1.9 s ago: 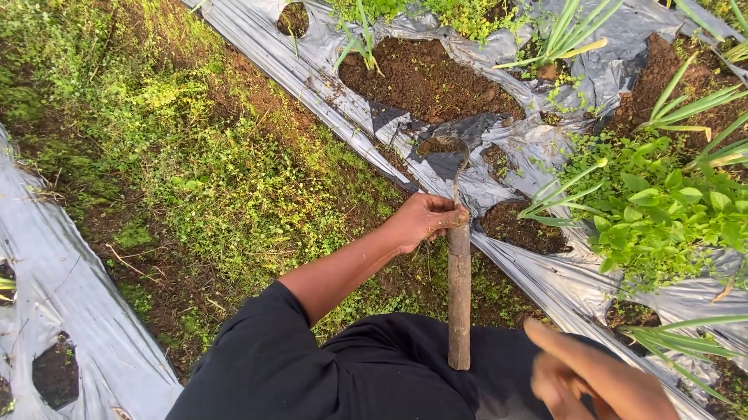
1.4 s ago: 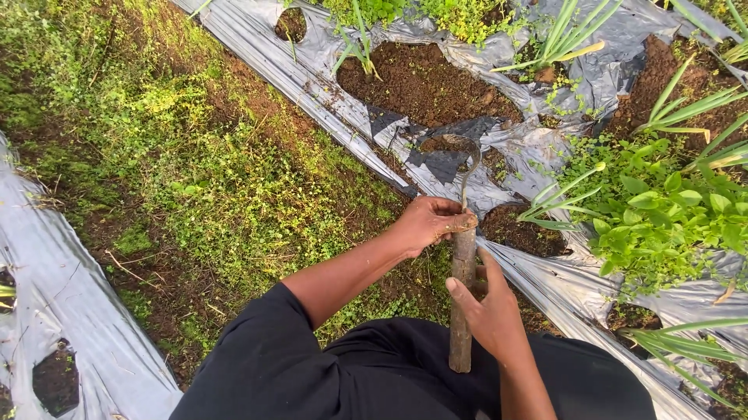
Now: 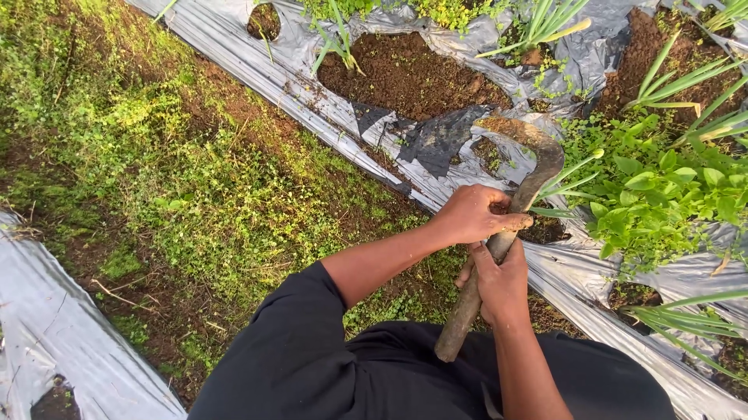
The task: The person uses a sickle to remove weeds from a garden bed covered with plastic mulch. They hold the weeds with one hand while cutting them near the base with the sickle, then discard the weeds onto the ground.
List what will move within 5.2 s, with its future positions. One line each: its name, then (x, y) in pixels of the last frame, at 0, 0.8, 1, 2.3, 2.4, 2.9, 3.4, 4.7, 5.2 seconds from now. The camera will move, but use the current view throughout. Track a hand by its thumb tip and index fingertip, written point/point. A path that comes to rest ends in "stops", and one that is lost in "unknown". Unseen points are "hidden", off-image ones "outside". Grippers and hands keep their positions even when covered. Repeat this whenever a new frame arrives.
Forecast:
sickle with wooden handle: (511, 224) (633, 301) (643, 316) (638, 237) (639, 234) (649, 235) (646, 234) (648, 244) (614, 235)
small green weed sprig: (559, 82) (559, 82) (559, 82) hidden hidden (571, 88) (562, 90) (560, 104) (518, 158)
left hand: (521, 218)/(503, 223) (514, 157)/(517, 153) (524, 148)/(529, 144) (553, 97)/(591, 85) (557, 93)/(589, 88) (551, 99)/(557, 94) (536, 88)/(551, 86) (548, 113)/(544, 115) (505, 162)/(498, 163)
right hand: (477, 240)/(482, 243) (609, 293)/(608, 285) (614, 308)/(611, 298) (605, 242)/(605, 236) (607, 240)/(606, 233) (615, 240)/(616, 236) (613, 238)/(614, 234) (611, 245)/(617, 239) (582, 236)/(587, 228)

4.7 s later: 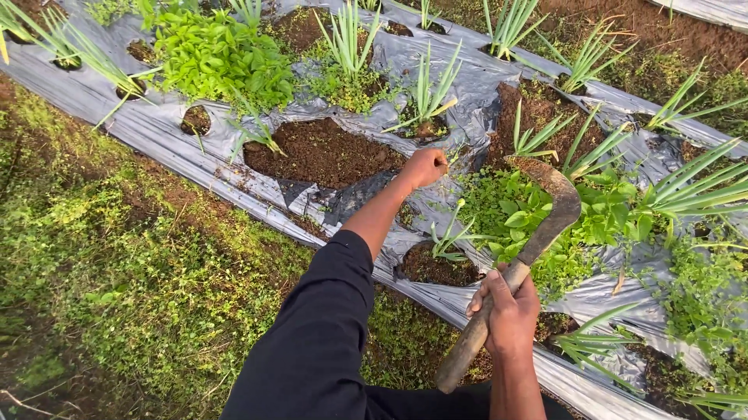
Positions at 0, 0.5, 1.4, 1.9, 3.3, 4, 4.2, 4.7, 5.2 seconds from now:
sickle with wooden handle: (519, 268) (489, 265) (422, 262) (414, 264) stops
small green weed sprig: (453, 159) (417, 209) (382, 268) (380, 272) (381, 277) (376, 281) (376, 281) (367, 284) (363, 286)
left hand: (447, 167)/(446, 168) (410, 212)/(405, 214) (379, 264)/(389, 256) (378, 270)/(380, 266) (376, 272)/(375, 273) (377, 280)/(375, 278) (377, 281)/(376, 279) (367, 277)/(372, 276) (357, 275)/(366, 282)
right hand: (491, 274)/(497, 268) (464, 270)/(469, 262) (400, 266)/(402, 272) (393, 270)/(397, 273) (394, 272)/(396, 270) (388, 274)/(395, 274) (386, 275)/(394, 277) (385, 275)/(395, 272) (386, 275)/(396, 269)

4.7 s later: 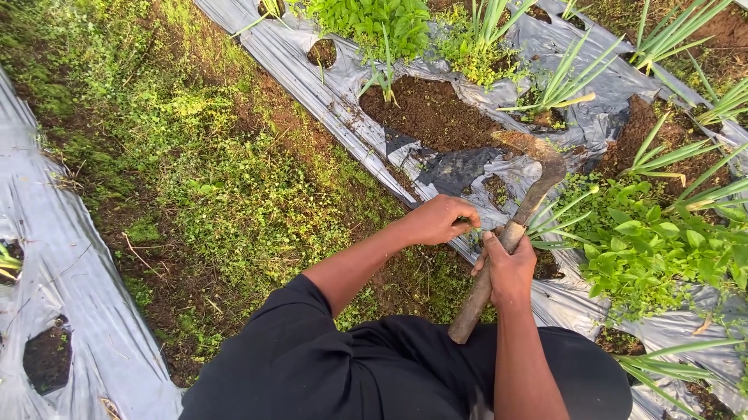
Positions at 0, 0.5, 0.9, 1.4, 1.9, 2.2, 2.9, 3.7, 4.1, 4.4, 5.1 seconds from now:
sickle with wooden handle: (515, 230) (515, 230) (514, 230) (517, 231) (543, 246) (625, 297) (643, 283) (625, 283) stops
left hand: (469, 230)/(474, 231) (453, 228)/(459, 237) (424, 244)/(424, 246) (428, 249)/(428, 244) (465, 266)/(469, 263) (515, 299)/(524, 296) (540, 155)/(542, 154) (538, 149)/(541, 146) (536, 150)/(536, 146) (539, 151)/(536, 145) (528, 144)/(529, 145)
right hand: (488, 233)/(495, 234) (487, 233)/(494, 233) (486, 234)/(494, 233) (491, 235)/(498, 233) (517, 245)/(524, 244) (592, 285)/(599, 285) (611, 277)/(614, 276) (596, 276)/(600, 276) (595, 275)/(599, 276) (591, 273)/(595, 273) (597, 275)/(598, 272)

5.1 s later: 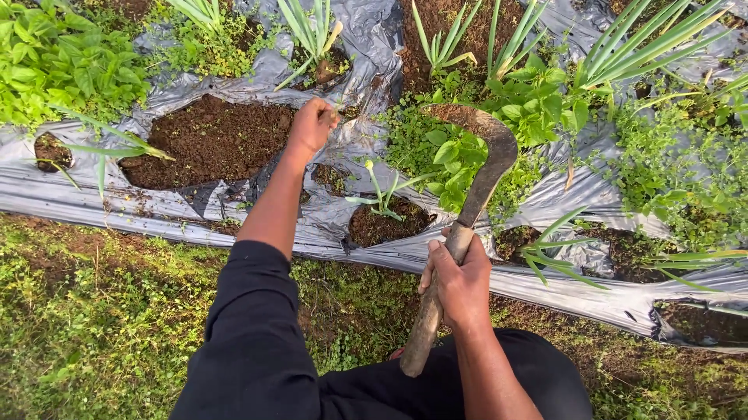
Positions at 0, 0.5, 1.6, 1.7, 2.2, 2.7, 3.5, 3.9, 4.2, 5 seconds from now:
sickle with wooden handle: (462, 232) (430, 233) (401, 246) (413, 247) (530, 271) (589, 257) (563, 261) (568, 262) (570, 262) (564, 260)
handful of leafy weeds: hidden hidden hidden hidden hidden (512, 187) (512, 187) (512, 187) (518, 174) (497, 173)
left hand: (326, 113)/(330, 112) (305, 266)/(308, 263) (340, 290)/(349, 275) (352, 288)/(362, 277) (392, 299)/(412, 289) (494, 235)/(504, 233) (494, 210)/(516, 211) (499, 197)/(504, 200) (491, 189)/(504, 183) (480, 176)/(483, 162)
right hand: (434, 246)/(437, 236) (403, 247)/(411, 239) (375, 261)/(381, 251) (386, 258)/(393, 251) (494, 273)/(501, 269) (553, 265)/(560, 263) (541, 271)/(554, 273) (546, 270)/(556, 274) stops

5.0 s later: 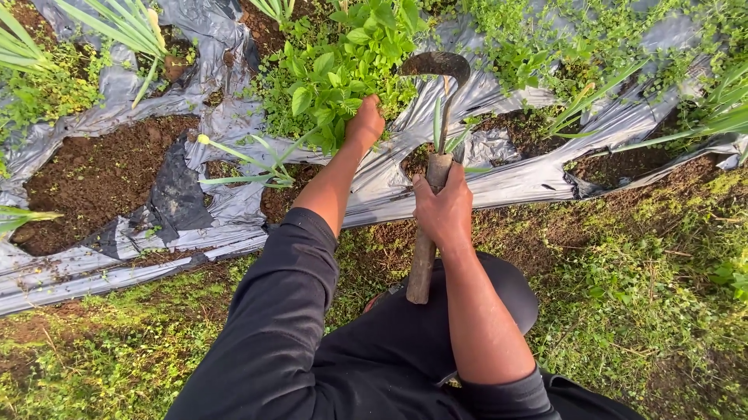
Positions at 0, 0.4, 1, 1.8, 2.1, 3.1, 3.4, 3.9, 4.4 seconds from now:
sickle with wooden handle: (439, 163) (443, 163) (440, 161) (444, 159) (446, 160) (439, 159) (435, 160) (403, 165) (412, 161)
handful of leafy weeds: (385, 107) (383, 118) (404, 99) (383, 128) (408, 102) (376, 133) (371, 145) (318, 268) hidden
left hand: (377, 117)/(375, 102) (376, 132)/(379, 119) (398, 107)/(401, 88) (395, 98)/(391, 92) (411, 102)/(411, 89) (379, 110)/(379, 97) (376, 120)/(367, 104) (302, 275)/(321, 260) (367, 186)/(373, 162)
right hand: (423, 177)/(435, 180) (424, 176)/(438, 179) (423, 175)/(436, 178) (424, 171)/(435, 175) (427, 175)/(439, 179) (421, 172)/(433, 175) (416, 174)/(427, 173) (381, 184)/(399, 181) (387, 179)/(405, 172)

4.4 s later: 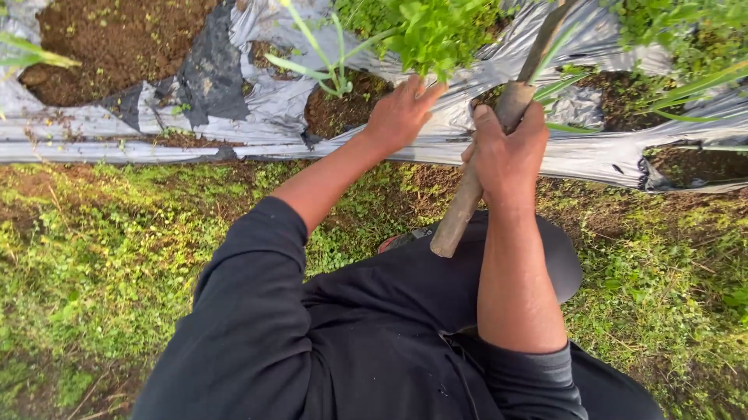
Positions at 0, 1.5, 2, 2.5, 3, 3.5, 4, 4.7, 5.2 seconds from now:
sickle with wooden handle: (518, 93) (460, 125) (453, 126) (464, 122) (459, 125) (449, 128) (455, 123) stops
left hand: (426, 116)/(443, 89) (409, 69)/(409, 59) (405, 71)/(407, 63) (401, 76)/(406, 64) (401, 75)/(405, 61) (401, 74)/(406, 59) (399, 74)/(404, 59) (398, 69)/(402, 55) (390, 62)/(393, 50)
right hand: (482, 108)/(500, 107) (443, 137)/(459, 138) (439, 138)/(453, 139) (441, 136)/(455, 140) (438, 139)/(450, 143) (430, 137)/(444, 141) stops

